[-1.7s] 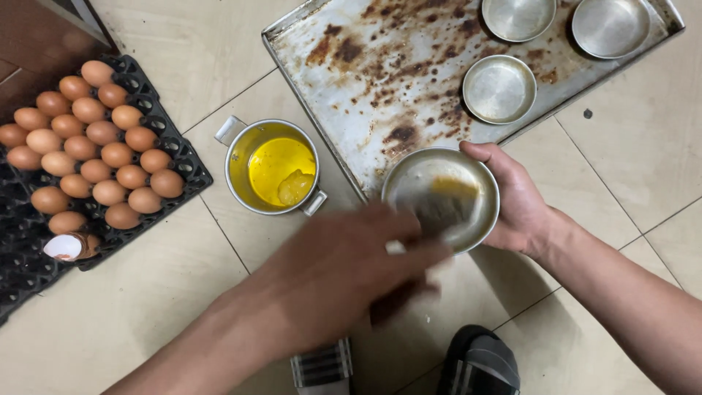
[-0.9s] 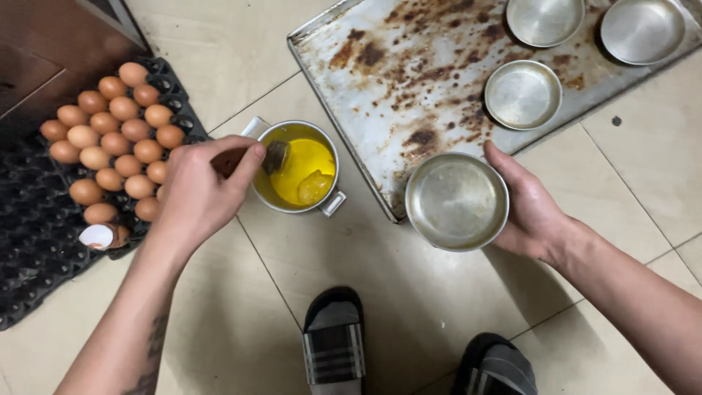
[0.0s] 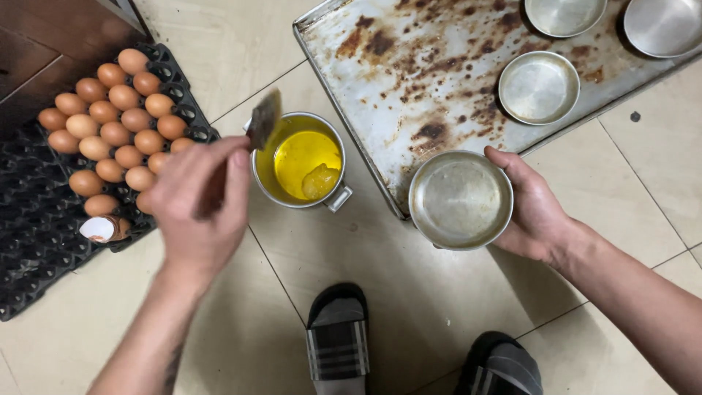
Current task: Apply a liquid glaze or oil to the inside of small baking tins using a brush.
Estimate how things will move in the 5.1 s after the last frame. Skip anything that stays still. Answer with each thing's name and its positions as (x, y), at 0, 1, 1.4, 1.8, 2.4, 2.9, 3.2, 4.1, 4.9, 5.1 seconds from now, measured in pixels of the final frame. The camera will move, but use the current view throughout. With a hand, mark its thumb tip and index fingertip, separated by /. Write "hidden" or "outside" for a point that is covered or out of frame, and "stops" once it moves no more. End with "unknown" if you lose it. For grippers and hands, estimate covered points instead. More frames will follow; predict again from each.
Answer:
small round metal baking tin: (461, 200) (463, 202) (463, 205) (463, 207) (463, 203) (460, 201) (462, 201) (465, 189) (469, 188) (471, 185)
dark pastry brush: (254, 136) (421, 211) (416, 231) (429, 200) (423, 223) (424, 192) (427, 187) (421, 206) (451, 233) (448, 243)
left hand: (237, 149)/(250, 143) (399, 264)/(421, 235) (399, 270)/(422, 249) (407, 260)/(429, 234) (412, 265)/(423, 246) (401, 249)/(419, 231) (414, 247)/(420, 228) (417, 247)/(416, 236) (430, 262)/(435, 251) (435, 275)/(439, 264)
right hand: (495, 145)/(452, 168) (492, 152)/(444, 177) (491, 154)/(450, 173) (489, 156)/(438, 178) (496, 155)/(446, 176) (494, 154)/(443, 173) (496, 154)/(447, 172) (514, 155)/(462, 163) (520, 154)/(471, 163) (524, 150)/(462, 157)

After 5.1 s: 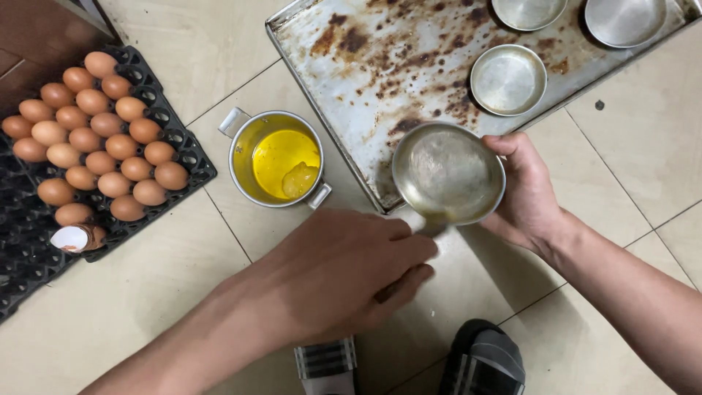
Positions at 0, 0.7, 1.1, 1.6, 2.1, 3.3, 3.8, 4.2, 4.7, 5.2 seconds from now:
small round metal baking tin: (449, 173) (454, 176) (452, 181) (456, 178) (458, 176) (455, 179) (451, 171) (450, 166) (458, 162) (459, 170)
dark pastry brush: (423, 229) (424, 223) (418, 177) (419, 218) (413, 188) (397, 173) (409, 212) (416, 182) (399, 159) (433, 225)
left hand: (412, 262)/(415, 251) (414, 258)/(429, 238) (401, 241)/(428, 213) (400, 261)/(423, 235) (388, 242)/(411, 214) (383, 240)/(413, 211) (399, 254)/(400, 238) (399, 234)/(417, 211) (397, 218)/(416, 185) (414, 268)/(436, 246)
right hand: (498, 137)/(440, 146) (506, 130)/(443, 134) (500, 132)/(434, 147) (503, 126)/(441, 143) (507, 126)/(450, 145) (502, 124)/(439, 142) (498, 132)/(445, 146) (503, 137)/(446, 141) (516, 116)/(449, 115) (510, 117)/(446, 122)

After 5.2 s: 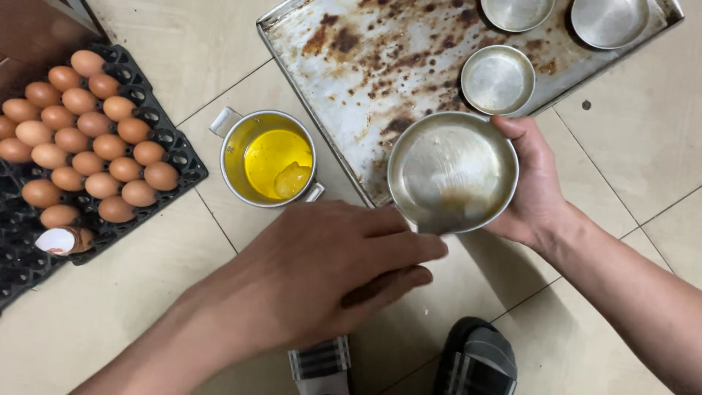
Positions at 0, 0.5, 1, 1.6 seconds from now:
dark pastry brush: (432, 226) (415, 192) (394, 208) (417, 223)
left hand: (414, 269)/(435, 247) (392, 253)/(417, 224) (387, 257)/(393, 235) (400, 269)/(407, 251)
right hand: (503, 120)/(440, 124) (496, 127)/(438, 143) (498, 124)/(441, 134) (502, 122)/(456, 115)

